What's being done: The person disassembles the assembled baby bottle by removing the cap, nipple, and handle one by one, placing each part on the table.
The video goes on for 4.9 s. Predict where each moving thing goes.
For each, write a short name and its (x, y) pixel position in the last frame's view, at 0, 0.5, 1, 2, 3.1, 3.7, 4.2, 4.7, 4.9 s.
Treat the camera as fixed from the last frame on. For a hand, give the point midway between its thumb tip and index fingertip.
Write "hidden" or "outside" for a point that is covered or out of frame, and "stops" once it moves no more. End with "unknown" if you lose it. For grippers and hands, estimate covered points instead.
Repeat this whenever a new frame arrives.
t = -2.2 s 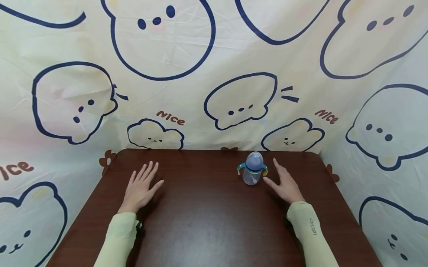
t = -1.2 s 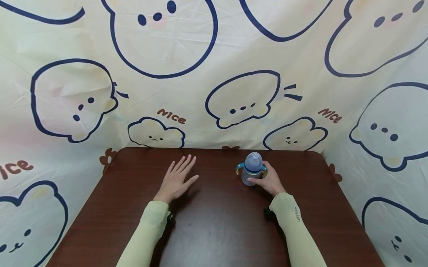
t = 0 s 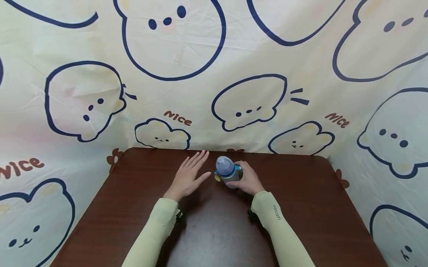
clear plastic bottle cap: (224, 165) (215, 166) stops
left hand: (205, 163) (210, 161) (216, 165) (215, 164) (218, 163) (218, 163) (215, 161) (218, 162) (215, 166)

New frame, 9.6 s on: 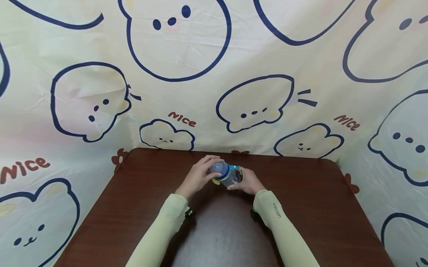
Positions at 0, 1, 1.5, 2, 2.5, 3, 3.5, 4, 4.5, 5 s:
left hand: (218, 168) (217, 165) (218, 166) (218, 167) (217, 167) (223, 167) (222, 164) (221, 163) (220, 161) (215, 159)

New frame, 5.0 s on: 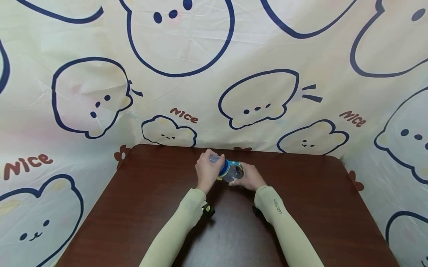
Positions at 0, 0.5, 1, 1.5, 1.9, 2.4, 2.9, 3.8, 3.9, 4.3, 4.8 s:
clear plastic bottle cap: (215, 159) (215, 160) (215, 159) (213, 159) (211, 158) (206, 157) (201, 156) (194, 156) (194, 156) (193, 155) (188, 153)
left hand: (217, 156) (217, 155) (217, 154) (216, 154) (213, 153) (210, 152) (204, 151) (195, 147) (194, 147) (193, 147) (186, 147)

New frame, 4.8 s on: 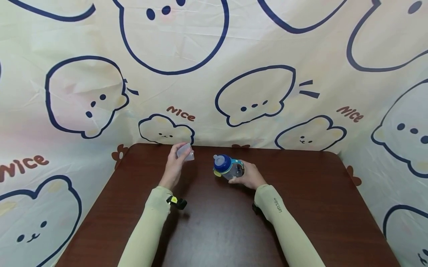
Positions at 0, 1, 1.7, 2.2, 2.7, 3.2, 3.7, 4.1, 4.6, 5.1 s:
clear plastic bottle cap: (186, 152) (182, 154) (182, 152) (177, 153) (173, 155) (170, 157) (170, 159) stops
left hand: (183, 146) (180, 148) (178, 149) (174, 152) (170, 154) (167, 156) (166, 158) stops

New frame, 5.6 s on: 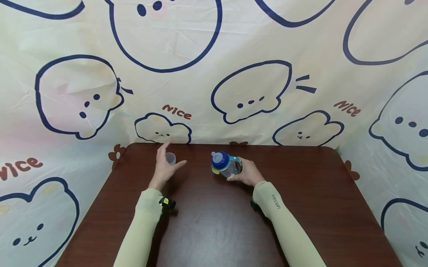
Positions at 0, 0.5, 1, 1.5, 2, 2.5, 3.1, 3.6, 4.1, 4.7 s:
left hand: (174, 151) (200, 151) (219, 155) (221, 159) stops

